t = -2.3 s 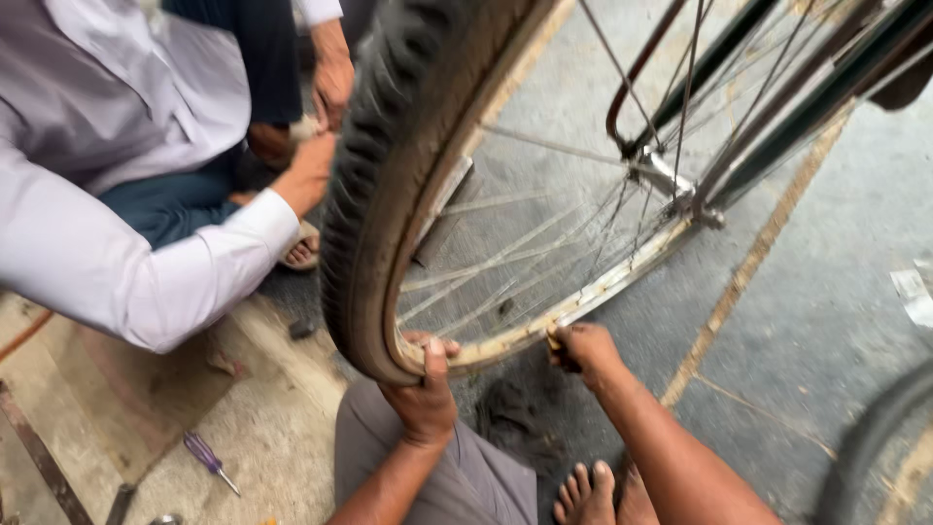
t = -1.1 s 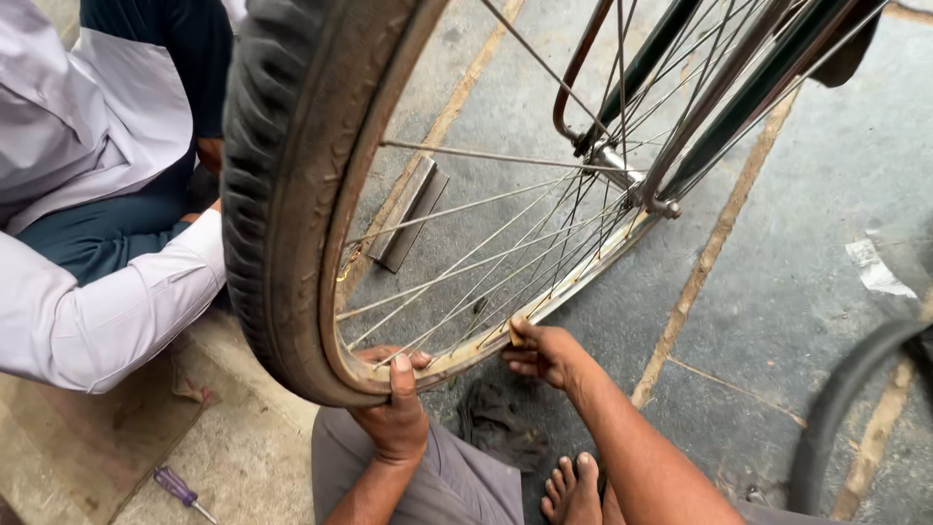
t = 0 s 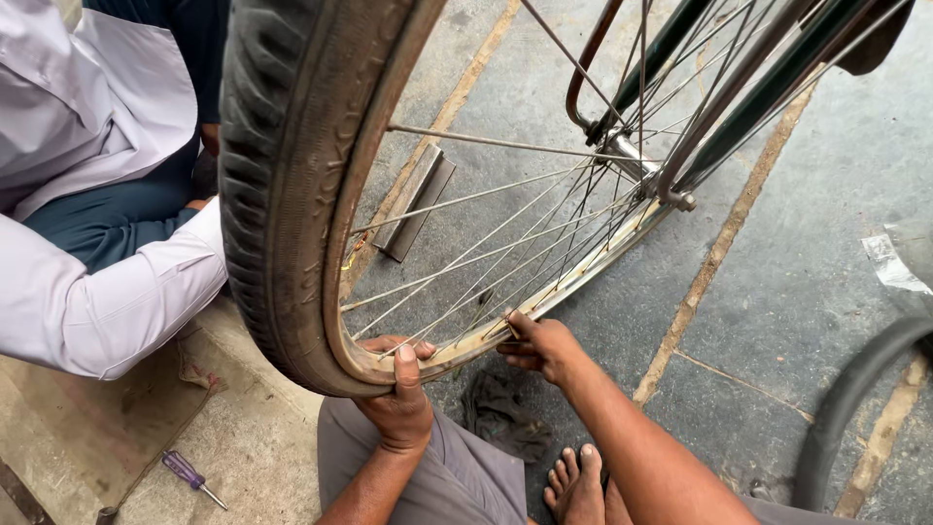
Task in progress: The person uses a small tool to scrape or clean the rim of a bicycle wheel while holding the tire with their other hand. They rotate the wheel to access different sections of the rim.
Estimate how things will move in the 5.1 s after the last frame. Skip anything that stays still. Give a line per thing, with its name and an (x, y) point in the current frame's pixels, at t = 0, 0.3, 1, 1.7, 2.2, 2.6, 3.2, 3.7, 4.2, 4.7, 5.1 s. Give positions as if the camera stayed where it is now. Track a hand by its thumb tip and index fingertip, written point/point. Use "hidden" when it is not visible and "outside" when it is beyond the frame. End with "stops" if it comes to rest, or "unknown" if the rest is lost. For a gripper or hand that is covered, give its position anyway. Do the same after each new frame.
bicycle wheel with black tire: (580, 163) (578, 159) (581, 170) (576, 166) (581, 162) (584, 162) (586, 161) (591, 158) (579, 164) (620, 169) (590, 158)
small yellow scraping piece: (512, 327) (508, 319) (527, 334) (565, 310) (538, 320) (545, 316) (532, 323) (528, 323) (524, 325) (543, 334) (517, 321)
left hand: (405, 347)/(405, 344) (404, 346)/(402, 343) (406, 348)/(404, 343) (408, 346)/(404, 338) (407, 348)/(403, 342) (410, 348)/(405, 341) (408, 346)/(405, 340) (409, 345)/(403, 336) (414, 339)/(413, 338) (436, 341)/(434, 354) (409, 334)/(412, 334)
right hand: (518, 314)/(514, 329) (515, 316)/(510, 329) (528, 311)/(517, 324) (560, 302)/(560, 297) (543, 306)/(555, 313) (538, 310)/(541, 316) (536, 308)/(540, 313) (516, 317)/(535, 314) (529, 336)/(538, 326) (536, 337)/(541, 326) (526, 366)/(526, 327)

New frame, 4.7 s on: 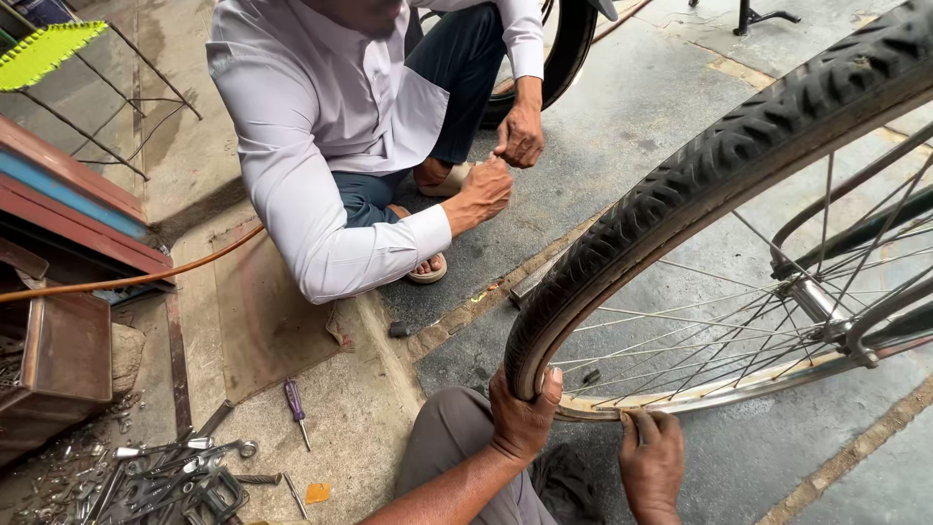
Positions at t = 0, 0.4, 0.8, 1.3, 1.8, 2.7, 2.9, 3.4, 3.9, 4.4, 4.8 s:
bicycle wheel with black tire: (787, 284) (754, 267) (749, 275) (754, 273) (750, 282) (754, 275) (755, 276) (754, 277) (758, 283) (746, 277) (743, 280)
small yellow scraping piece: (627, 416) (611, 391) (616, 401) (597, 399) (594, 403) (589, 388) (589, 397) (590, 394) (585, 400) (595, 400) (583, 401)
left hand: (557, 370)/(546, 382) (532, 355)/(531, 357) (539, 360)/(538, 364) (540, 359)/(540, 364) (538, 359)/(532, 357) (540, 359)/(538, 363) (539, 358)/(536, 359) (540, 360)/(535, 359) (537, 360)/(533, 361) (536, 356)/(531, 354) (534, 361)/(531, 362)
right hand: (619, 415)/(627, 408) (605, 437)/(619, 399) (597, 437)/(607, 391) (591, 443)/(596, 394) (583, 443)/(597, 394) (591, 450)/(594, 396) (589, 447)/(592, 392) (584, 449)/(598, 390) (587, 446)/(596, 389) (590, 438)/(604, 382) (580, 446)/(605, 396)

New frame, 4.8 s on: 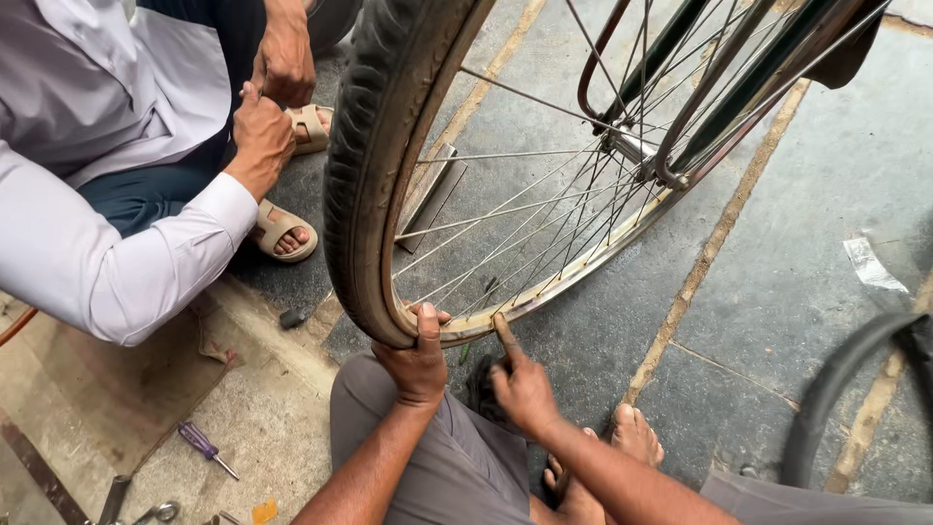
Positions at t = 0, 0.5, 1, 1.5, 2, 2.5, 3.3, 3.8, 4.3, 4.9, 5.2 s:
bicycle wheel with black tire: (593, 152) (609, 147) (602, 150) (597, 150) (603, 145) (611, 149) (617, 149) (617, 144) stops
small yellow scraping piece: (499, 319) (539, 301) (536, 311) (492, 322) (496, 323) (450, 330) (462, 337) (521, 315) (485, 330) (495, 322) (505, 315)
left hand: (426, 304)/(426, 306) (427, 301)/(424, 300) (429, 301)/(428, 302) (426, 303)/(433, 306) (432, 302)/(436, 305) (389, 309)/(394, 242) (393, 299)/(404, 266) (392, 298)/(402, 267) (391, 296)/(402, 267) (386, 297)/(394, 266) (381, 296)/(398, 276)
right hand: (510, 360)/(515, 307) (530, 354)/(527, 301) (527, 358)/(522, 305) (512, 366)/(515, 311) (495, 373)/(503, 318) (467, 375)/(469, 323) (476, 374)/(469, 324) (506, 363)/(502, 316) (502, 347)/(501, 317) (495, 324)/(486, 317) (507, 330)/(489, 321)

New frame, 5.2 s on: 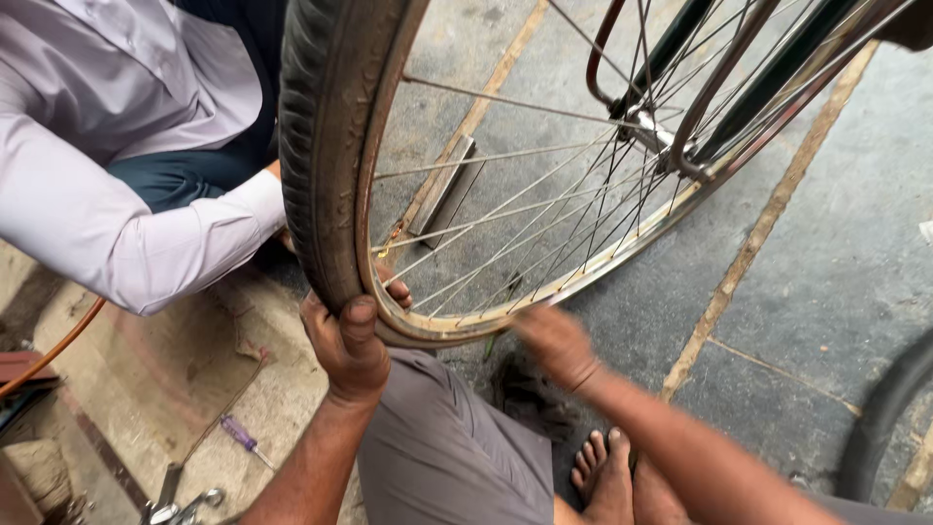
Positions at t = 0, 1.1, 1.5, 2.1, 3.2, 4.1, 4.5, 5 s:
bicycle wheel with black tire: (605, 137) (604, 123) (606, 127) (603, 132) (554, 176) (566, 188) (562, 197) (568, 191)
small yellow scraping piece: (516, 315) (557, 291) (562, 296) (578, 284) hidden hidden hidden hidden
left hand: (360, 302)/(390, 279) (358, 295)/(377, 269) (371, 301)/(370, 274) (327, 342)/(347, 320) (299, 166)/(319, 160) (297, 128)/(311, 130) (283, 111)/(297, 117) (277, 108)/(292, 117)
right hand: (519, 330)/(499, 320) (578, 302)/(557, 284) (578, 288)/(581, 282) (574, 291)/(574, 299) (700, 185)/(694, 197) (649, 236)/(660, 225) (813, 81)/(806, 97) (832, 58)/(855, 64)

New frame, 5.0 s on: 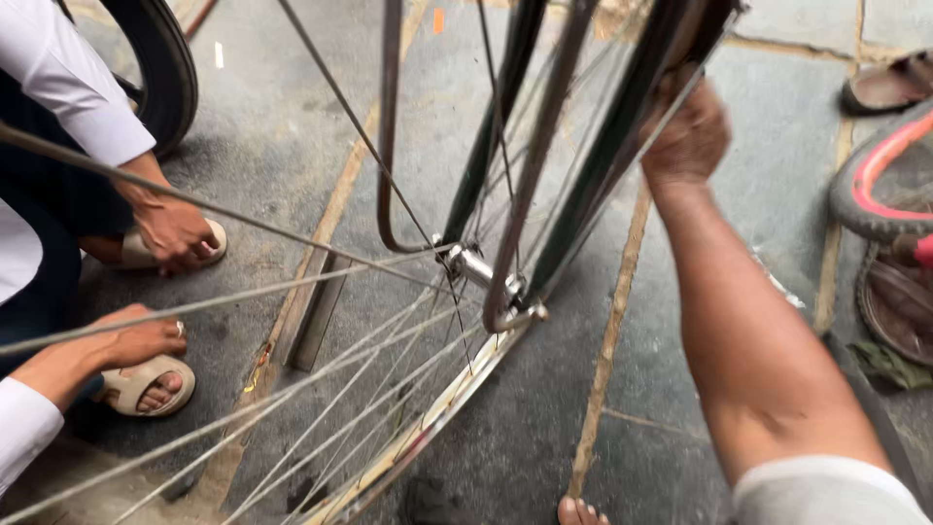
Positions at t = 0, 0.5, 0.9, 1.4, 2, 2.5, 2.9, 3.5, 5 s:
bicycle wheel with black tire: (452, 265) (451, 268) (456, 252) (453, 256) (409, 322) (402, 318) (410, 307) (479, 289) (496, 289)
small yellow scraping piece: hidden hidden hidden hidden (478, 362) (451, 387) (358, 462) (376, 491) outside
left hand: (70, 261)/(101, 259) (60, 269)/(93, 267) (76, 300)/(109, 295) (129, 447)/(166, 416) outside/(183, 501) outside/(172, 491) outside/(174, 490) (90, 493)/(206, 439) (137, 477)/(222, 442)
right hand: (648, 125)/(669, 126) (599, 195)/(608, 197) (546, 289)/(548, 278) (560, 254)/(569, 259) (471, 373)/(472, 363) (447, 400)/(430, 394) (368, 457)/(348, 457) (354, 504)/(345, 501) outside

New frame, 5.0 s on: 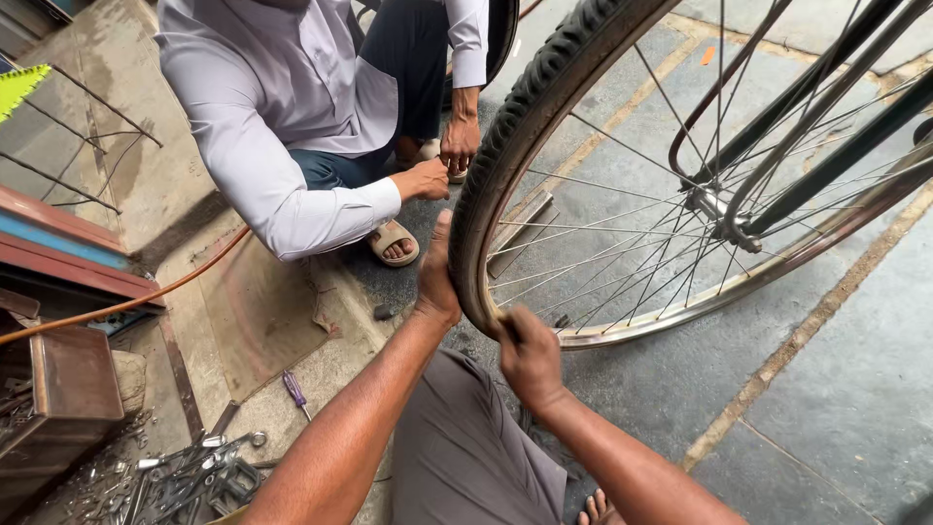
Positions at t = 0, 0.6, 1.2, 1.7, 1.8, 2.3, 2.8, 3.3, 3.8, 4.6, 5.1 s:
bicycle wheel with black tire: (692, 197) (697, 213) (701, 219) (679, 218) (679, 217) (669, 206) (665, 198) (667, 212) (673, 209) (670, 197) (668, 205)
small yellow scraping piece: (503, 316) (506, 265) (509, 218) (472, 255) (489, 272) (560, 344) (492, 322) (516, 337) (505, 329) (543, 336) (510, 335)
left hand: (439, 222)/(475, 234) (441, 234)/(476, 250) (444, 231)/(480, 238) (433, 234)/(467, 240) (432, 230)/(465, 238) (433, 235)/(461, 241) (423, 233)/(459, 240) (430, 237)/(465, 245) (436, 241)/(460, 243) (427, 231)/(465, 243) (426, 233)/(460, 242)
right hand: (494, 296)/(498, 290) (521, 241)/(518, 241) (527, 291)/(522, 284) (513, 306)/(509, 295) (522, 318)/(511, 306) (548, 353)/(549, 334) (507, 369)/(516, 323) (502, 366)/(506, 319) (504, 365)/(506, 317) (529, 372)/(531, 326) (514, 350)/(515, 333)

